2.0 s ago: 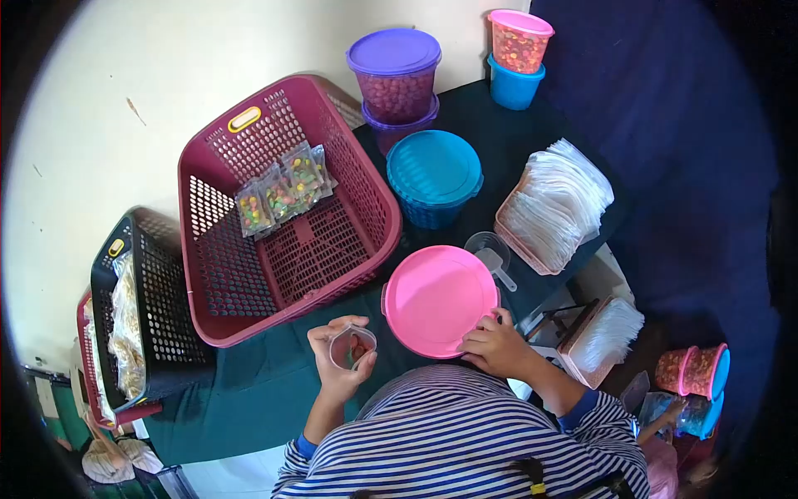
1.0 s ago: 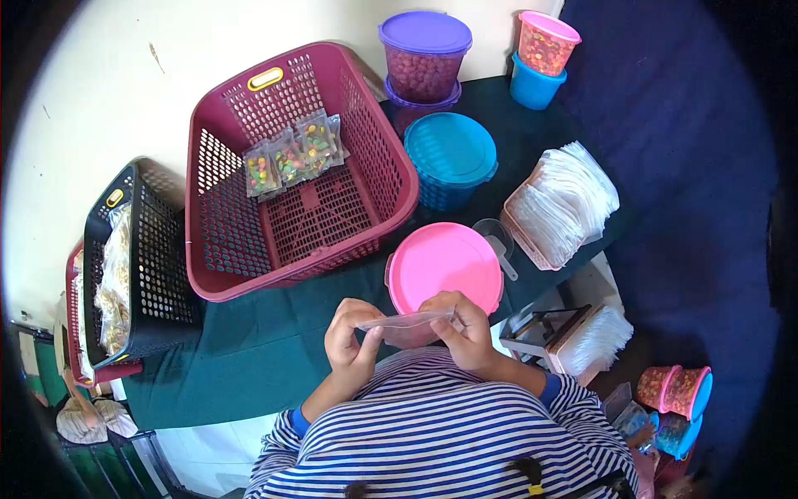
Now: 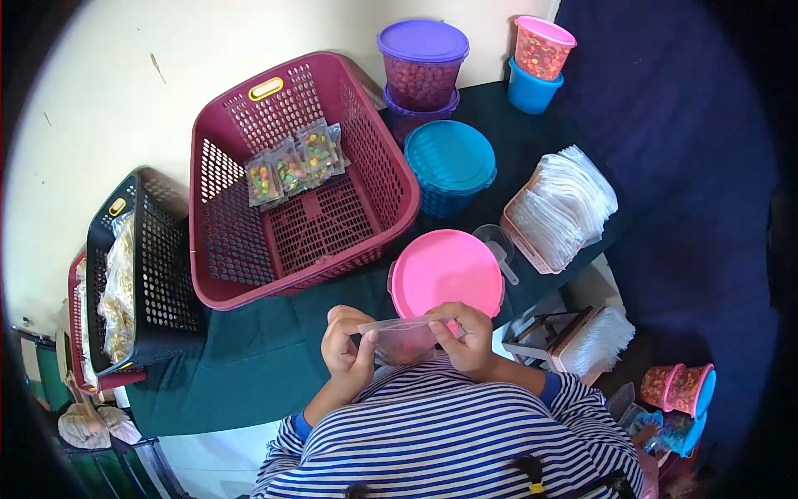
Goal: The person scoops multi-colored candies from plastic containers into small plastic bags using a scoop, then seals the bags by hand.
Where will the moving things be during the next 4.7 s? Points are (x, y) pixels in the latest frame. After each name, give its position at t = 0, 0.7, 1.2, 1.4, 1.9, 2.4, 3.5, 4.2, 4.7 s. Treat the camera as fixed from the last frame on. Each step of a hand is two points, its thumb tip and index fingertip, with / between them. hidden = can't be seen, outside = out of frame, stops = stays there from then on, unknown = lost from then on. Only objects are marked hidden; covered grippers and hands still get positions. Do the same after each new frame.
clear zip bag filled with candies: (404, 338) (402, 338) (405, 340) (407, 340) (406, 337) (397, 336) (511, 252) (301, 131) (278, 175)
left hand: (377, 329)/(370, 330) (396, 329)/(390, 328) (409, 333)/(402, 332) (412, 333)/(405, 330) (409, 329)/(399, 331) (379, 328)/(374, 329) (376, 314)/(369, 298) (217, 258)/(213, 267) (231, 257)/(210, 240)
right hand: (430, 323)/(428, 318) (423, 326)/(423, 319) (420, 336)/(420, 327) (418, 335)/(418, 326) (416, 331)/(418, 322) (429, 321)/(428, 314) (512, 254)/(496, 248) (263, 142)/(271, 145) (246, 168)/(248, 163)

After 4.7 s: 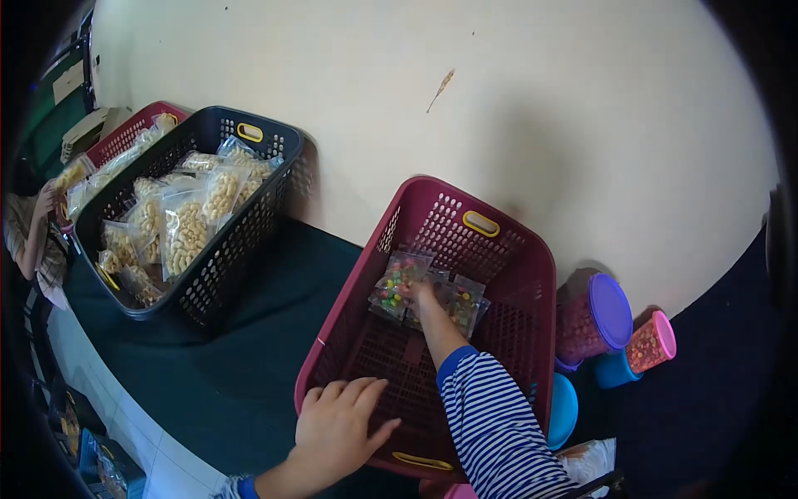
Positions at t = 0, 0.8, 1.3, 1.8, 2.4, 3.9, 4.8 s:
clear zip bag filled with candies: (400, 283) (401, 279) (400, 284) (414, 291) stops
left hand: (393, 421)/(382, 383) (403, 281)/(370, 283) (399, 275)/(371, 269) (465, 296)/(463, 272) outside outside outside
right hand: (404, 271)/(406, 267) (412, 289)/(415, 286) (425, 285)/(427, 281) (586, 371)/(589, 348) outside outside outside

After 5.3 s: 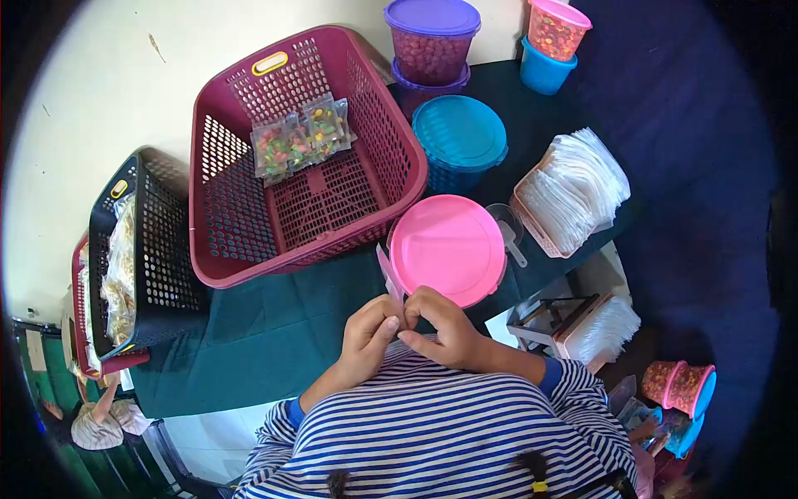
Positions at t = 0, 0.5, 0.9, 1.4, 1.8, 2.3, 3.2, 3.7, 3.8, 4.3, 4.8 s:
small clear zip bag: (390, 277) (396, 283) (412, 284) (409, 290) (401, 311) (398, 316) (395, 310) (387, 306) (386, 306) (383, 307) (373, 310)
large round pink lid: (448, 251) (448, 251) (448, 251) (448, 251) (448, 251) (448, 251) (449, 251) (458, 245) (470, 239) (499, 148) (464, 126)
left hand: (398, 318)/(401, 327) (403, 322)/(402, 330) (421, 327)/(406, 328) (387, 314)/(380, 316) (424, 338)/(411, 288) (410, 332)/(404, 290) (404, 318)/(393, 282) (394, 313)/(386, 278) (395, 312)/(386, 278) (389, 314)/(380, 280) (382, 318)/(369, 285)
right hand: (402, 336)/(410, 323) (405, 340)/(411, 329) (406, 336)/(410, 325) (429, 305)/(431, 293) (415, 323)/(406, 303) (419, 323)/(412, 304) (452, 315)/(456, 301) (470, 303)/(478, 294) (488, 290)/(496, 282) (495, 181)/(503, 177) (468, 165)/(474, 153)

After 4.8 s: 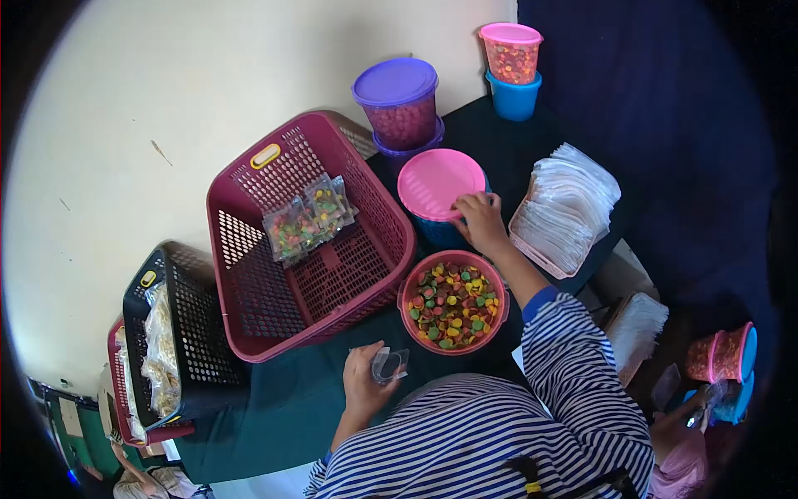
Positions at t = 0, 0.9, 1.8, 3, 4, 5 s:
small clear zip bag: (389, 364) (398, 358) (400, 357) (411, 350) (424, 344) (432, 348)
translucent plastic scoop: (510, 274) (513, 274) (459, 294) (473, 298) (469, 315) (473, 304)
left hand: (399, 370)/(381, 344) (406, 367)/(393, 336) (406, 368)/(393, 334) (413, 369)/(401, 329) (433, 364)/(421, 321) (442, 362)/(422, 324)
right hand: (454, 219)/(456, 207) (540, 276)/(541, 285) (488, 302)/(490, 298) (518, 279)/(510, 291) (499, 289)/(505, 302) (493, 284)/(503, 290)

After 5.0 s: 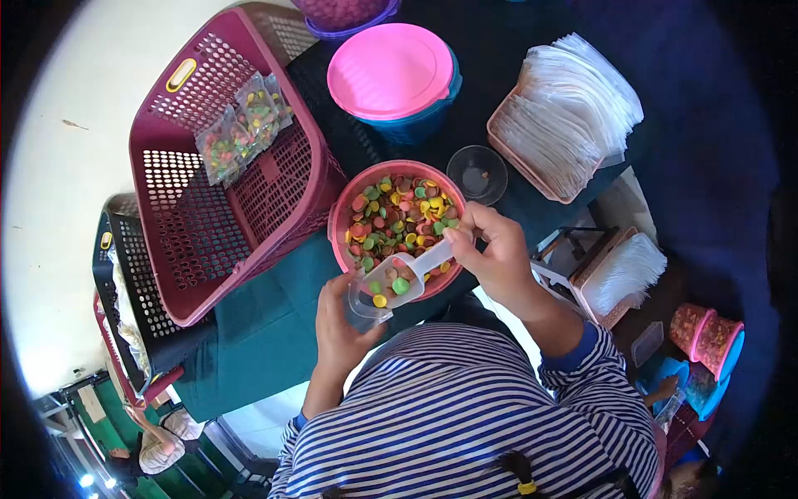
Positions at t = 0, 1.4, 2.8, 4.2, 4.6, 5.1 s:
small clear zip bag: (365, 303) (344, 297) (333, 285) (362, 284) (365, 292) (366, 294)
translucent plastic scoop: (400, 277) (369, 275) (415, 236) (421, 225) (407, 254) (407, 264)
left hand: (381, 318)/(350, 273) (361, 315)/(326, 265) (356, 299)/(316, 256) (380, 303)/(344, 258) (387, 309)/(347, 264) (386, 309)/(349, 266)
right hand: (444, 234)/(460, 242) (418, 225)/(437, 239) (446, 229)/(453, 227) (479, 184)/(470, 196) (464, 190)/(459, 204) (456, 202)/(466, 216)

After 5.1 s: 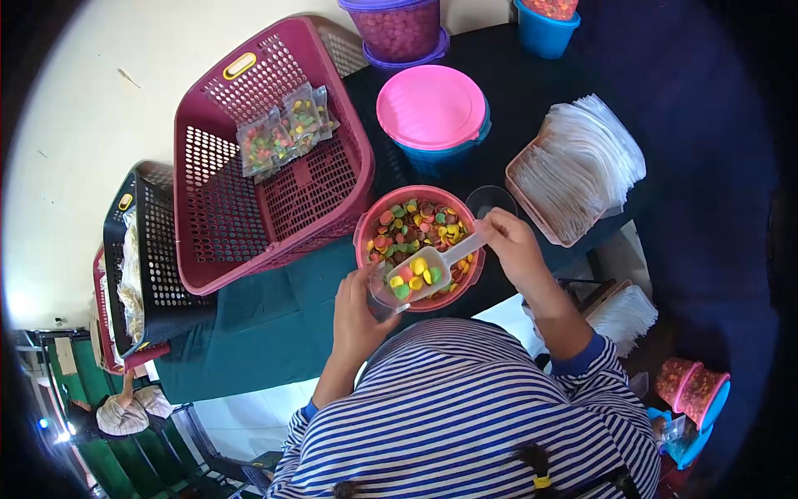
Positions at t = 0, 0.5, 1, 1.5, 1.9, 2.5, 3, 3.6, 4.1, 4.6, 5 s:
small clear zip bag: (383, 294) (388, 298) (391, 298) (388, 297) (385, 292) (384, 295) (388, 311) (369, 309) (363, 299) stops
translucent plastic scoop: (425, 271) (428, 268) (424, 274) (416, 270) (420, 264) (404, 273) (394, 300) (392, 299) (452, 227) (415, 214) (400, 212)
left hand: (397, 312)/(373, 266) (398, 317)/(378, 268) (402, 316)/(378, 269) (398, 317)/(373, 270) (398, 311)/(372, 265) (397, 314)/(369, 267) (409, 322)/(384, 273) (402, 315)/(378, 278) (381, 309)/(354, 274) (378, 313)/(348, 267) (379, 309)/(346, 277)
right hand: (475, 224)/(480, 238) (479, 221)/(486, 239) (474, 224)/(477, 239) (460, 220)/(469, 232) (463, 217)/(475, 229) (448, 226)/(465, 235) (418, 300)/(430, 281) (439, 319)/(464, 280) (467, 235)/(479, 227) (436, 233)/(445, 225) (418, 225)/(427, 219)

